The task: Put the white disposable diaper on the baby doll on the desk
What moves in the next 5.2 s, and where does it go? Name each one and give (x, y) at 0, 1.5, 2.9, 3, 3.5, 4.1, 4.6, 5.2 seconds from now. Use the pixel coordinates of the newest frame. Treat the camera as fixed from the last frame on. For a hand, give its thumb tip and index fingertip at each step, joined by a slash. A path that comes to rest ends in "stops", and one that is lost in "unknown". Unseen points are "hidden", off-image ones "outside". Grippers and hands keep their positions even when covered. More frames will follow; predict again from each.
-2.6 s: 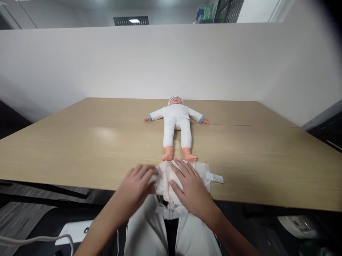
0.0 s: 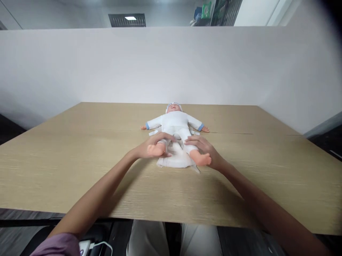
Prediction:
white disposable diaper: (177, 154) (176, 152) (176, 147) (179, 148) (178, 149) (176, 152) (175, 147) (172, 150)
baby doll in white outfit: (175, 128) (176, 136) stops
left hand: (172, 156)/(176, 142) (166, 162)/(168, 157) (166, 126)/(165, 127) (174, 128)/(174, 128) (192, 143)/(188, 134) (188, 145)/(187, 133) (159, 140)/(158, 137) (154, 145)/(150, 147)
right hand: (194, 152)/(186, 144) (188, 163)/(184, 151) (197, 140)/(199, 141) (199, 144)/(202, 145) (201, 141)/(204, 147) (186, 136)/(186, 135) (190, 145)/(183, 135) (162, 141)/(166, 139)

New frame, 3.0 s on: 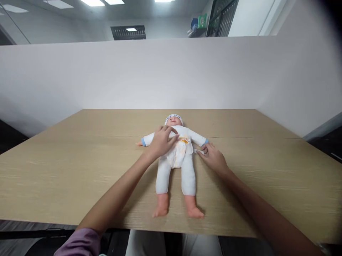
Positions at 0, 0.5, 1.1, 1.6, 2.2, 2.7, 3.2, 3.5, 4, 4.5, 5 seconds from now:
white disposable diaper: (178, 154) (177, 155) (176, 158) (175, 153) (171, 156) (170, 158) (172, 158) (170, 158) (174, 157) (174, 156) (175, 155)
left hand: (173, 134)/(172, 134) (191, 149)/(187, 140) (188, 151)/(186, 139) (158, 146)/(158, 143) (153, 151)/(150, 153) (151, 147)/(148, 146) (156, 139)/(153, 137) (155, 140)/(153, 138) (168, 139)/(170, 136) (167, 142)/(164, 139) (171, 174)/(168, 176)
right hand: (198, 149)/(202, 150) (200, 147)/(203, 152) (185, 142)/(185, 141) (189, 152)/(182, 141) (161, 147)/(165, 146) (161, 148)/(162, 145) (157, 153)/(162, 155) (156, 151)/(160, 150) (166, 145)/(173, 145) (171, 140)/(174, 141) (184, 171)/(184, 172)

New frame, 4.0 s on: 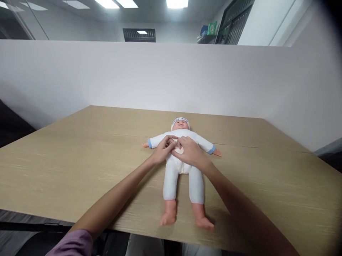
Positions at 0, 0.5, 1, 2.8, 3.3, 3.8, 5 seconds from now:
left hand: (176, 142)/(177, 139) (174, 146)/(171, 142) (178, 178)/(173, 180) (177, 166)/(170, 162) (177, 162)/(178, 160) (174, 158)/(174, 159) (164, 141)/(160, 134)
right hand: (173, 148)/(181, 149) (178, 143)/(181, 145) (190, 176)/(191, 177) (189, 166)/(192, 166) (188, 165)/(191, 168) (190, 165)/(191, 166) (198, 143)/(201, 137)

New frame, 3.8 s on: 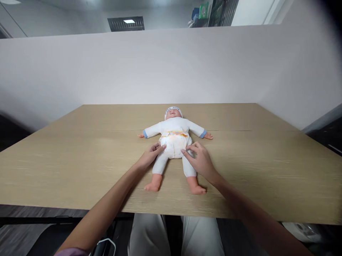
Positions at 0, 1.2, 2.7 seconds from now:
white disposable diaper: (174, 144) (176, 146) outside
baby doll in white outfit: (175, 132) (175, 133) outside
left hand: (167, 146)/(168, 147) (159, 132)/(155, 126) outside
right hand: (183, 150)/(185, 152) (192, 131)/(194, 125) outside/(201, 255)

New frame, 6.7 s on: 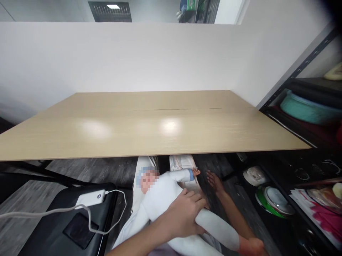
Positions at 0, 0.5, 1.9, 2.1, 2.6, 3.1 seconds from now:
baby doll in white outfit: (170, 204) (168, 206) (172, 151) (169, 140) (165, 114) (165, 106)
left hand: (207, 237)/(207, 211) (208, 239)/(211, 213) (146, 142)/(143, 137) (145, 134)/(142, 129) (147, 111)/(143, 108) (144, 107)/(143, 102)
right hand: (210, 170)/(207, 172) (175, 179)/(167, 174) (195, 140)/(195, 136) (188, 131)/(189, 128) (183, 111)/(182, 108) (184, 107)/(185, 103)

